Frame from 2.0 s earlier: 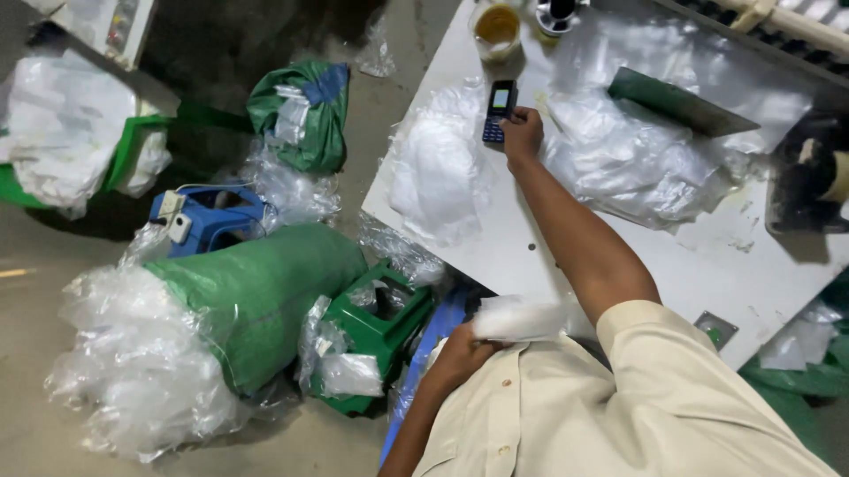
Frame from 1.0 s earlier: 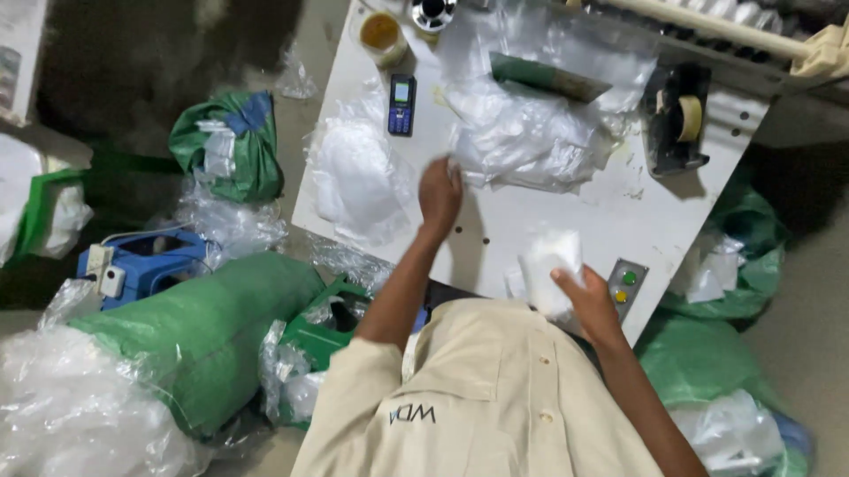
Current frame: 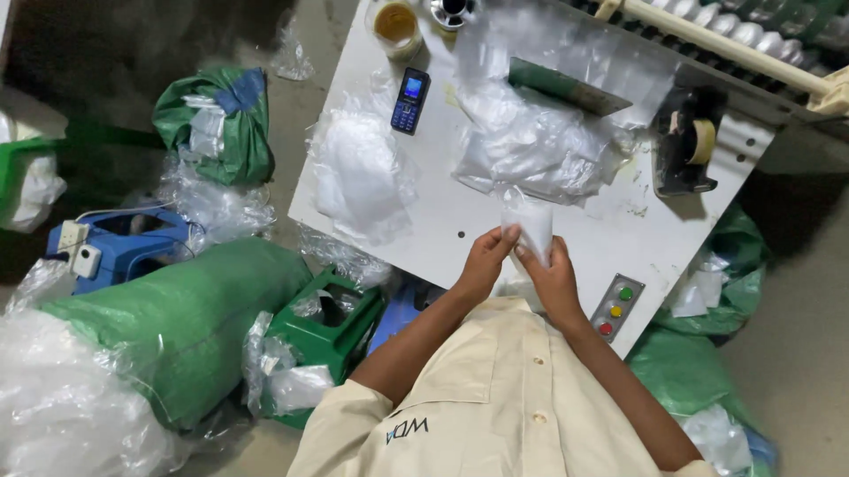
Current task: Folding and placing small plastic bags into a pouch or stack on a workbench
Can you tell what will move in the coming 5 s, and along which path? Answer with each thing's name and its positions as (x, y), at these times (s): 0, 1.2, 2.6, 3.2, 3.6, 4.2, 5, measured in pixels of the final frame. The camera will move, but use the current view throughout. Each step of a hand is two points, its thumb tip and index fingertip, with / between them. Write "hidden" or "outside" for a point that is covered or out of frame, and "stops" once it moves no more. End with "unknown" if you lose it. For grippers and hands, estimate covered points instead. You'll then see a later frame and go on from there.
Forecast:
folded bundle of clear plastic bags: (529, 228) (512, 248) (537, 239) (524, 244) (505, 272) (530, 268) (588, 264)
left hand: (519, 227)/(528, 234) (488, 244)/(477, 236) (514, 247)/(512, 233) (514, 241)/(515, 228) (501, 272)/(498, 264) (527, 260)/(521, 253) (582, 265)/(585, 271)
right hand: (517, 248)/(533, 244) (506, 257)/(517, 246) (564, 241)/(559, 241) (510, 280)/(512, 262) (509, 277)/(514, 274) (669, 217)/(676, 217) (639, 239)/(633, 243)

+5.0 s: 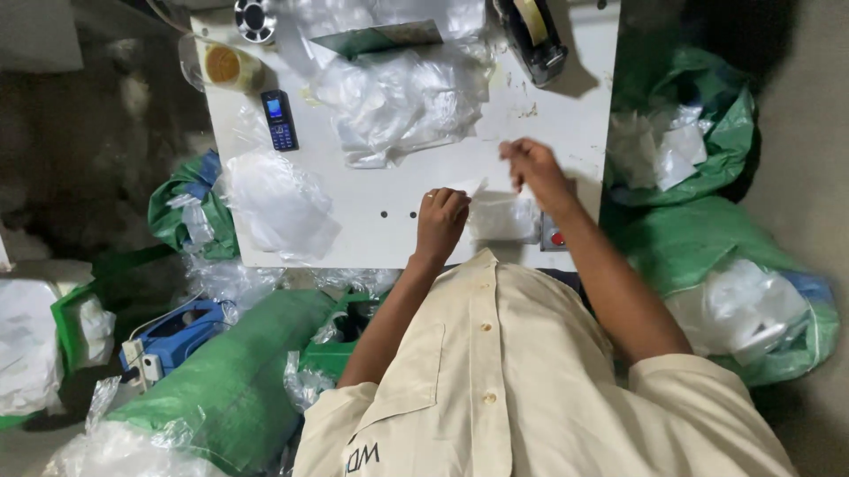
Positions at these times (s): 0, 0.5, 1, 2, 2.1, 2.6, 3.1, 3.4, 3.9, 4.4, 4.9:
folded bundle of clear plastic bags: (467, 196) (553, 188) hidden hidden hidden hidden hidden hidden hidden hidden hidden
packet of folded plastic bags: (504, 217) (504, 217) (488, 224) (484, 235) (479, 236) (462, 212) (479, 223) (488, 240) (482, 239) (483, 237) (448, 208)
left hand: (464, 199)/(465, 204) (507, 192)/(498, 189) (471, 233)/(462, 219) (472, 246)/(468, 227) (466, 245)/(459, 237) (433, 212)/(425, 207) (462, 221)/(463, 219) (474, 242)/(469, 233) (472, 242)/(467, 230) (474, 237)/(465, 227) (438, 215)/(434, 217)
right hand: (504, 148)/(504, 154) (553, 192)/(569, 199) (508, 228)/(515, 227) (489, 248)/(484, 215) (479, 247)/(475, 222) (466, 222)/(476, 201) (480, 245)/(472, 220) (488, 249)/(483, 226) (483, 243)/(491, 232) (482, 239)/(487, 235) (557, 60)/(567, 52)

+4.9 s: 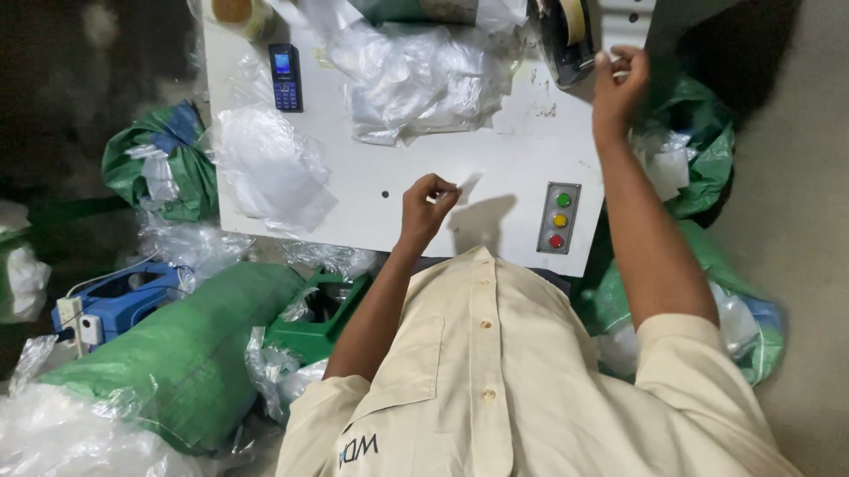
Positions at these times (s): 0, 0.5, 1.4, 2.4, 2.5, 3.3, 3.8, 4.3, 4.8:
packet of folded plastic bags: (463, 189) (472, 177) (685, 172) hidden hidden hidden hidden hidden hidden
small packet of plastic bags: hidden hidden hidden (463, 230) (460, 229) (519, 154) (519, 154) hidden hidden
stack of clear plastic bags: hidden hidden hidden hidden hidden hidden outside (425, 183) (419, 179)
stack of clear plastic bags: hidden hidden hidden hidden hidden hidden outside (521, 144) (499, 148)
left hand: (456, 194)/(452, 195) (463, 186)/(464, 189) (426, 88)/(441, 58) (455, 230)/(450, 223) (452, 228)/(447, 225) outside/(291, 17) (315, 15)/(288, 7) (418, 184)/(403, 181) (385, 181)/(380, 183)
right hand: (602, 55)/(614, 48) (592, 84)/(600, 94) (689, 190)/(698, 184) (467, 233)/(472, 223) (465, 232)/(466, 223) outside/(521, 2) (508, 17)/outside (524, 164)/(561, 167) (511, 158)/(514, 156)

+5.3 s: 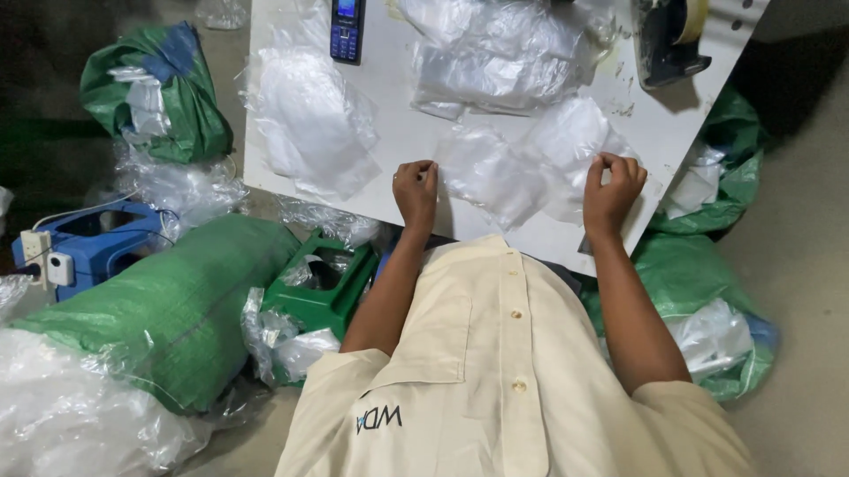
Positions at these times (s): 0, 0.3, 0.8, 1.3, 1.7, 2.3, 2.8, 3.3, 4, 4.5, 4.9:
stack of clear plastic bags: (491, 174) (491, 174) (491, 174) (491, 174) (491, 174) (491, 174) (472, 166) (476, 162) (495, 259) (477, 194) (485, 186)
single clear plastic bag: hidden hidden hidden hidden (382, 176) (469, 203) hidden hidden (548, 207) stops
left hand: (435, 166)/(432, 167) (430, 168)/(417, 164) (430, 162)/(428, 163) (430, 171)/(430, 168) (356, 201)/(354, 193) (428, 190)/(425, 188) (459, 177)/(421, 169) (481, 181)/(463, 191) (489, 244)/(486, 258) (477, 205)/(479, 201) (345, 161)/(346, 169)
right hand: (599, 159)/(600, 160) (557, 154)/(558, 155) (468, 182)/(472, 179) (466, 184)/(472, 177) (423, 176)/(415, 185) (513, 196)/(520, 183) (498, 184)/(507, 158) (488, 193)/(508, 164) (517, 254)/(522, 210) (459, 219)/(469, 198) (471, 195)/(484, 187)

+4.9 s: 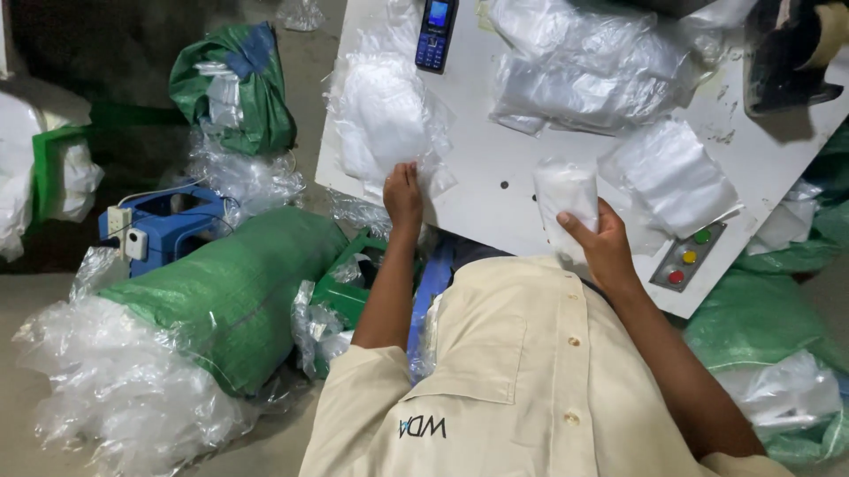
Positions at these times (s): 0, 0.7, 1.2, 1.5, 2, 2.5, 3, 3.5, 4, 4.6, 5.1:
stack of clear plastic bags: (566, 201) (563, 182) (558, 224) (558, 197) (536, 173) stops
stack of clear plastic bags: (669, 176) (669, 176) (669, 176) (669, 176) (656, 169) (613, 191) (621, 266) (595, 230) (542, 215) (576, 207) (554, 230)
left hand: (418, 163)/(416, 171) (505, 170)/(510, 185) (564, 196)/(554, 197) (600, 217)/(596, 216) (580, 221)/(572, 207) (630, 217)/(608, 221) (626, 289)/(594, 306) (629, 240)/(600, 236) (451, 180)/(428, 178) (434, 179)/(442, 180) (533, 220)/(535, 213)
right hand: (556, 210)/(570, 202) (562, 195)/(571, 190) (566, 207)/(565, 198) (582, 223)/(572, 225) (680, 172)/(722, 151) (645, 195)/(659, 186) (632, 295)/(628, 270) (602, 250)/(602, 250) (541, 224)/(548, 218) (576, 209)/(586, 203) (570, 244)/(576, 224)

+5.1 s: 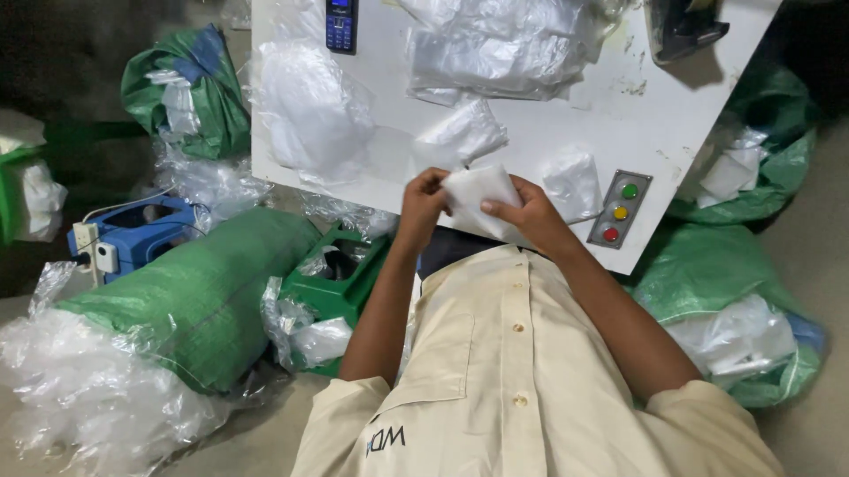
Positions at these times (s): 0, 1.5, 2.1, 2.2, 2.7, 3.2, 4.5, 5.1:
stack of clear plastic bags: (460, 134) (460, 134) (460, 134) (460, 134) (460, 134) (460, 134) (477, 152) (478, 181)
stack of clear plastic bags: (480, 197) (515, 190) (510, 218) (508, 217) (508, 213) (516, 173) (784, 176) hidden
left hand: (454, 188)/(455, 181) (510, 204)/(509, 186) (502, 216)/(499, 208) (504, 214)/(496, 210) (508, 204)/(501, 198) (512, 189)/(515, 187) (468, 154)/(466, 137) (470, 188)/(465, 181)
right hand: (477, 206)/(485, 186) (526, 196)/(522, 184) (513, 222)/(513, 205) (510, 217)/(518, 209) (553, 175)/(556, 156) (710, 42)/(722, 66) (713, 197)/(746, 185) (474, 239)/(470, 211)

